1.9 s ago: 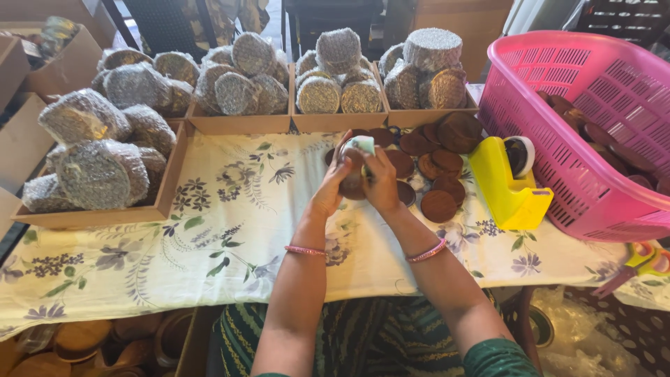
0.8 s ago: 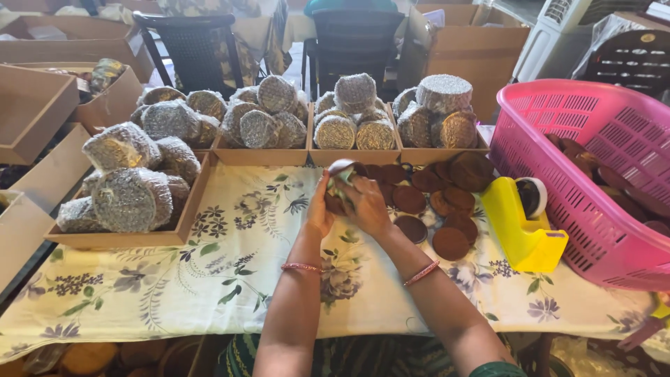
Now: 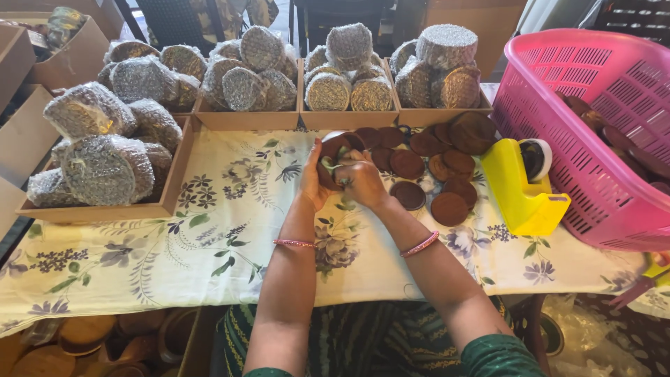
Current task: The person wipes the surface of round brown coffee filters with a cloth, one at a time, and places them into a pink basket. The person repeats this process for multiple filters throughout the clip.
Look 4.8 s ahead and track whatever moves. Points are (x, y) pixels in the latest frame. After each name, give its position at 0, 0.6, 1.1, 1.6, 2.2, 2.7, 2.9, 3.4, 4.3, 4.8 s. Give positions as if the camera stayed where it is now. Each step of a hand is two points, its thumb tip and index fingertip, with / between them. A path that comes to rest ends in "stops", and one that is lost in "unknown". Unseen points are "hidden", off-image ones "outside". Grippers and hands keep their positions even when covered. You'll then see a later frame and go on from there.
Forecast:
round brown wooden dish: (335, 161) (344, 161) (339, 158) (343, 160) (343, 160) (350, 152) stops
light green patterned cloth: (337, 165) (352, 157) (335, 155) (348, 157) (345, 165) (359, 157) (361, 153) (363, 143) (359, 139) (356, 162)
left hand: (316, 141)/(340, 147) (335, 153)/(345, 150) (313, 142)/(336, 143) (335, 149)/(346, 149) (330, 145)/(345, 148) (355, 171)/(349, 145) (360, 173)/(343, 139) (357, 174)/(343, 141) (348, 157)/(343, 146) (352, 171)/(347, 142)
right hand: (345, 183)/(340, 179) (347, 164)/(351, 148) (343, 178)/(325, 158) (346, 170)/(351, 154) (342, 181)/(343, 177) (359, 168)/(357, 148) (356, 162)/(356, 142) (364, 161)/(358, 138) (359, 160)/(357, 139) (359, 158)/(362, 141)

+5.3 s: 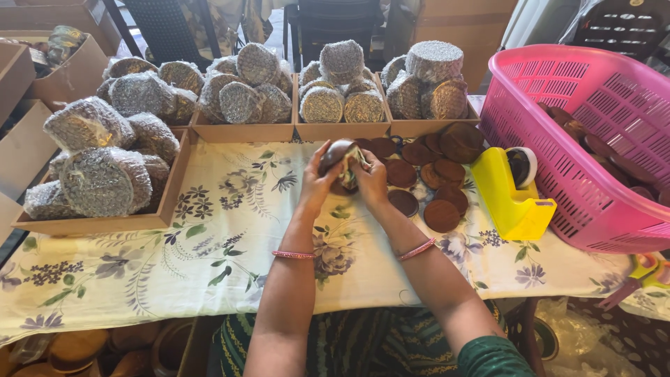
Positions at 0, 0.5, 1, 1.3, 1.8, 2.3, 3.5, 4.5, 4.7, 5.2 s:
round brown wooden dish: (339, 161) (336, 168) (340, 165) (336, 175) (348, 162) (334, 156) (347, 164) (349, 168) (345, 164) (356, 168)
light green patterned cloth: (353, 165) (344, 161) (340, 179) (339, 189) (391, 153) (331, 156) (371, 145) (364, 146) (341, 152) (370, 151)
left hand: (342, 163)/(331, 141) (338, 159)/(334, 141) (346, 163)/(338, 144) (327, 153)/(326, 141) (356, 181)/(349, 173) (308, 157)/(314, 149) (355, 178)/(345, 163) (358, 183)/(340, 159) (343, 176)/(341, 164) (364, 184)/(343, 157)
right hand: (352, 160)/(350, 151) (344, 177)/(336, 164) (337, 181)/(345, 155) (338, 176)/(332, 174) (398, 151)/(411, 138) (322, 186)/(317, 157) (372, 158)/(362, 142) (368, 157)/(359, 142) (332, 176)/(326, 158) (378, 151)/(363, 150)

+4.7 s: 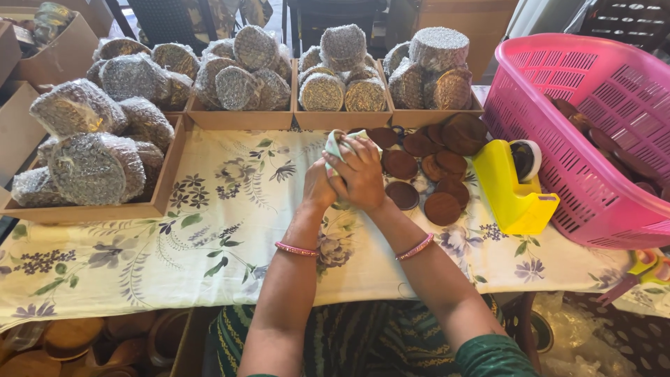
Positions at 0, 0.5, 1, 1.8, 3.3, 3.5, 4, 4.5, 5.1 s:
round brown wooden dish: (343, 159) (355, 163) (344, 164) (323, 151) (321, 143) (314, 144) (352, 159) (353, 166) (335, 165)
light green patterned cloth: (339, 147) (369, 146) (346, 140) (329, 148) (355, 144) (325, 150) (372, 160) (363, 140) (331, 151)
left hand: (342, 171)/(339, 159) (362, 179)/(341, 152) (347, 173)/(343, 161) (299, 144)/(316, 140) (289, 149)/(307, 135) (284, 148)/(316, 144) (360, 182)/(354, 168) (350, 189)/(348, 177) (339, 174)/(335, 158)
right hand: (330, 172)/(324, 153) (377, 146)/(362, 144) (337, 165)/(333, 145) (314, 185)/(311, 149) (344, 157)/(357, 127) (319, 177)/(319, 146) (383, 140)/(368, 128) (353, 155)/(351, 138) (330, 174)/(320, 155)

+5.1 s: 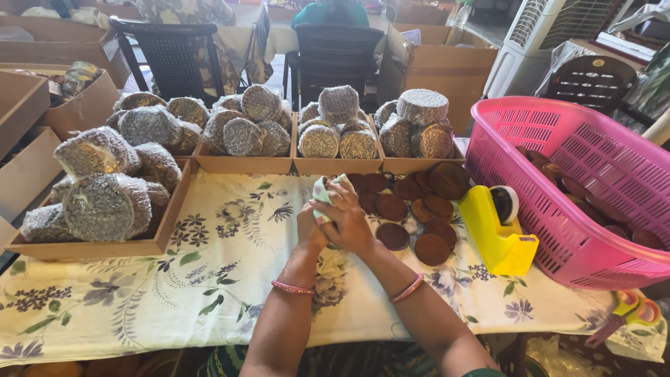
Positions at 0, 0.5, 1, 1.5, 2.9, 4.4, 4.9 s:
round brown wooden dish: (330, 207) (342, 201) (307, 189) (324, 202) (326, 205) (335, 201) (327, 207)
light green patterned cloth: (327, 195) (360, 198) (312, 207) (352, 189) (329, 196) hidden (325, 196)
left hand: (334, 216)/(330, 201) (345, 216)/(343, 204) (274, 187)/(296, 179) (299, 189)/(312, 188) (336, 198)/(319, 179) (345, 206)/(321, 188) (325, 196)/(319, 186)
right hand: (325, 215)/(316, 198) (365, 184)/(354, 181) (316, 229)/(297, 217) (346, 193)/(356, 173) (327, 219)/(324, 199) (340, 217)/(338, 189) (332, 214)/(323, 200)

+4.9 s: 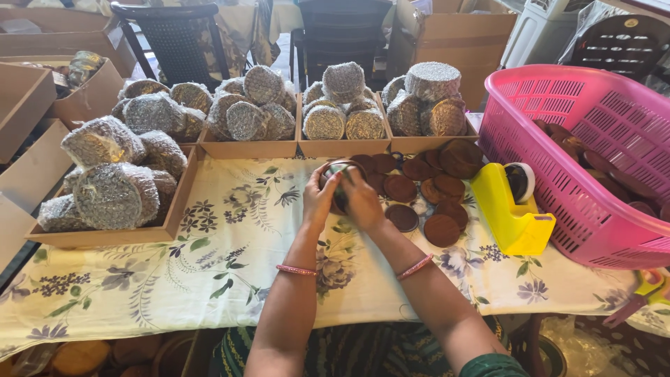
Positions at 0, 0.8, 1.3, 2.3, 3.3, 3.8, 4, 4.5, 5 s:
light green patterned cloth: (337, 174) (354, 193) (337, 178) (336, 173) (341, 197) (343, 198) (338, 198) hidden hidden
left hand: (337, 174)/(331, 164) (345, 177)/(334, 159) (328, 168)/(333, 162) (345, 178)/(337, 158) (323, 169)/(326, 159) (338, 174)/(334, 157) (329, 169)/(327, 154) (347, 180)/(342, 156) (355, 195)/(339, 154)
right hand: (344, 192)/(335, 178) (347, 190)/(347, 178) (342, 202)/(329, 193) (348, 193)/(341, 180) (347, 204)/(340, 205) (341, 198)/(338, 176) (349, 193)/(346, 180) (355, 185)/(353, 171) (358, 187)/(354, 171)

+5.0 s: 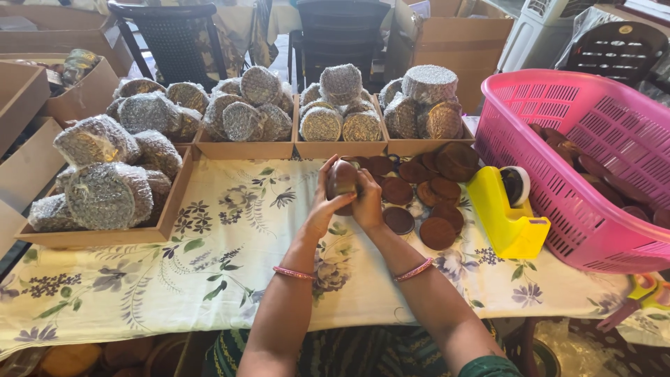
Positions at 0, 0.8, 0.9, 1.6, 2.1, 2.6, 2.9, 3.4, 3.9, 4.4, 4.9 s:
light green patterned cloth: hidden (346, 192) (346, 189) (349, 172) (353, 168) (356, 165) hidden hidden hidden (354, 183) (358, 183)
left hand: (352, 196)/(336, 156) (341, 181)/(340, 163) (358, 200)/(344, 161) (342, 180)/(341, 163) (362, 200)/(345, 158) (332, 174)/(348, 171) (360, 200)/(346, 158) (353, 189)/(344, 160) (333, 178)/(343, 173) (344, 189)/(334, 162) (339, 184)/(339, 165)

